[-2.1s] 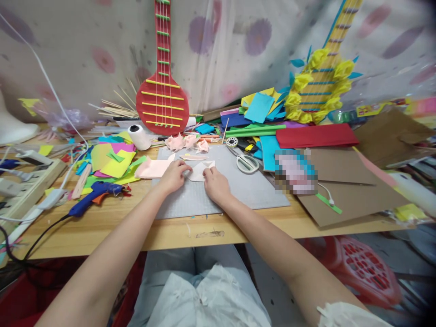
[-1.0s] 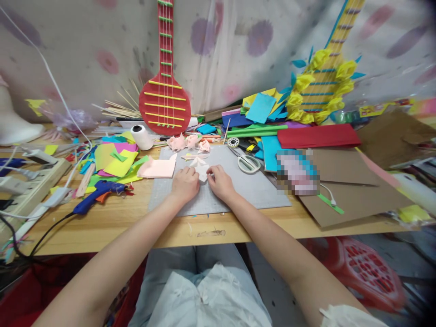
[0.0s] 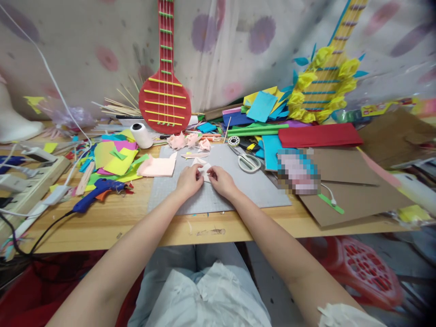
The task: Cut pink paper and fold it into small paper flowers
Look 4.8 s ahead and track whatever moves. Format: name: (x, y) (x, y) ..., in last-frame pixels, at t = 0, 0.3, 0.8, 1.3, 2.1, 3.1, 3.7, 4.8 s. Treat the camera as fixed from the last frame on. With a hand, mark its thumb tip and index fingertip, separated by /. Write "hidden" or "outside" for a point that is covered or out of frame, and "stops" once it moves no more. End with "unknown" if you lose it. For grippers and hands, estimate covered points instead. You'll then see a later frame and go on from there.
left hand: (201, 177)/(203, 168) (201, 177)/(204, 170) (208, 180)/(205, 177) (200, 178)/(204, 177) (189, 172)/(199, 164) (188, 175)/(196, 165) (192, 176)/(197, 171) (194, 173)/(191, 162)

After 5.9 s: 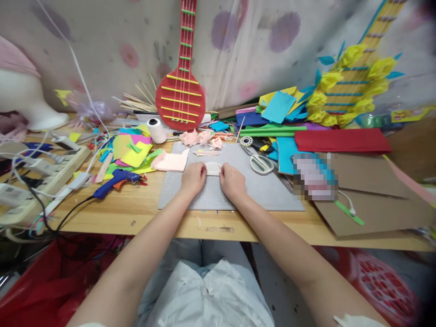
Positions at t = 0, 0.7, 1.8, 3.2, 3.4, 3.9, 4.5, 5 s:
left hand: (205, 171)/(206, 171) (204, 173)/(204, 172) (200, 174)/(206, 171) (204, 173)/(207, 165) (206, 164)/(209, 160) (215, 168)/(219, 163) (205, 164)/(205, 161) (211, 180)/(209, 168)
right hand: (221, 173)/(221, 172) (220, 173)/(221, 173) (223, 175)/(221, 172) (231, 172)/(229, 171) (232, 171)/(229, 170) (234, 170)/(233, 168) (232, 170)/(230, 167) (222, 175)/(215, 165)

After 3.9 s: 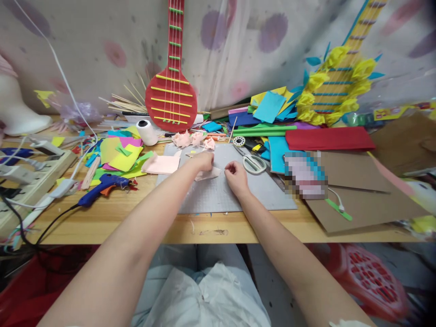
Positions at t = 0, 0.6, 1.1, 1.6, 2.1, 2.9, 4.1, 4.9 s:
left hand: (208, 170)/(213, 164) (198, 166)/(198, 164) (204, 182)/(202, 171) (200, 183)/(198, 170) (195, 176)/(198, 170) (194, 176)/(195, 169) (195, 176)/(194, 170) (194, 177)/(199, 177)
right hand: (228, 172)/(226, 170) (225, 171)/(224, 169) (216, 177)/(208, 167) (216, 176)/(210, 166) (217, 177)/(214, 166) (215, 174)/(214, 164) (211, 175)/(211, 173) (214, 175)/(210, 174)

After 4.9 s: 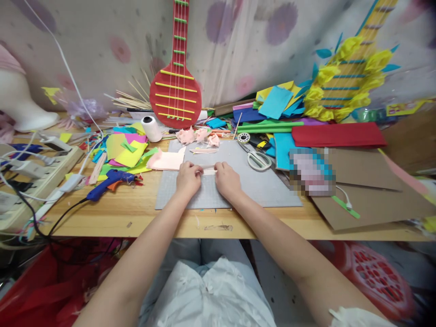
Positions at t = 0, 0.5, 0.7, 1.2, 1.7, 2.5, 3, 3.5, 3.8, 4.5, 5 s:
left hand: (198, 173)/(203, 173) (191, 165)/(193, 163) (198, 163)/(197, 163) (202, 168)/(201, 167) (205, 169)/(206, 169) (203, 172)/(203, 171) (204, 170)/(200, 167) (207, 163)/(206, 162) (203, 159)/(205, 163) (196, 153)/(204, 164) (205, 162)/(204, 165)
right hand: (219, 171)/(215, 170) (224, 166)/(220, 164) (220, 165)/(219, 163) (221, 166)/(218, 162) (216, 170)/(214, 167) (217, 172)/(216, 169) (213, 174)/(210, 170) (214, 173)/(214, 170) (214, 174)/(216, 173) (217, 176)/(216, 172) (204, 168)/(211, 171)

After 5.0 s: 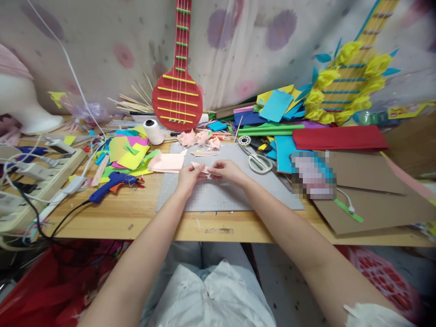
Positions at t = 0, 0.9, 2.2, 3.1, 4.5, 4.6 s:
pink paper sheet folded into a strip: (205, 170) (203, 169) (204, 170) (208, 148) (211, 149) (207, 149)
left hand: (206, 164)/(205, 167) (207, 165)/(205, 166) (202, 164)/(201, 165) (198, 147)/(200, 139) (212, 162)/(209, 146) (209, 158)/(205, 142)
right hand: (206, 171)/(213, 173) (199, 171)/(204, 177) (210, 177)/(213, 179) (215, 151)/(217, 153) (213, 153)/(213, 146) (211, 145)/(211, 141)

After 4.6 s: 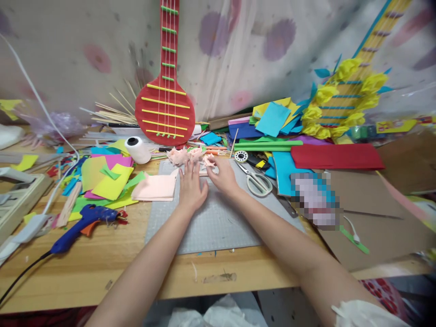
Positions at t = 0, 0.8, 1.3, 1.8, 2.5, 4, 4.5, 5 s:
pink paper flower: (178, 157) (175, 157) (161, 157) (165, 160) (164, 160) (160, 160) stops
pink paper flower: (195, 154) (185, 164) (184, 166) (183, 166) (179, 159) (179, 159) (185, 162) (182, 164)
pink paper flower: (210, 161) (210, 161) (210, 161) (210, 161) (210, 161) (222, 151) (217, 158) (217, 160)
left hand: (204, 182)/(199, 163) (176, 165)/(177, 148) (157, 152)/(161, 157) (172, 164)/(157, 142) (172, 161)/(162, 146) (203, 160)/(205, 150) (188, 171)/(190, 156) (173, 196)/(174, 184)
right hand: (206, 167)/(205, 161) (186, 166)/(182, 158) (186, 167)/(184, 159) (187, 165)/(182, 156) (198, 140)/(197, 135) (220, 155)/(223, 146) (220, 163)/(221, 150) (219, 187)/(219, 191)

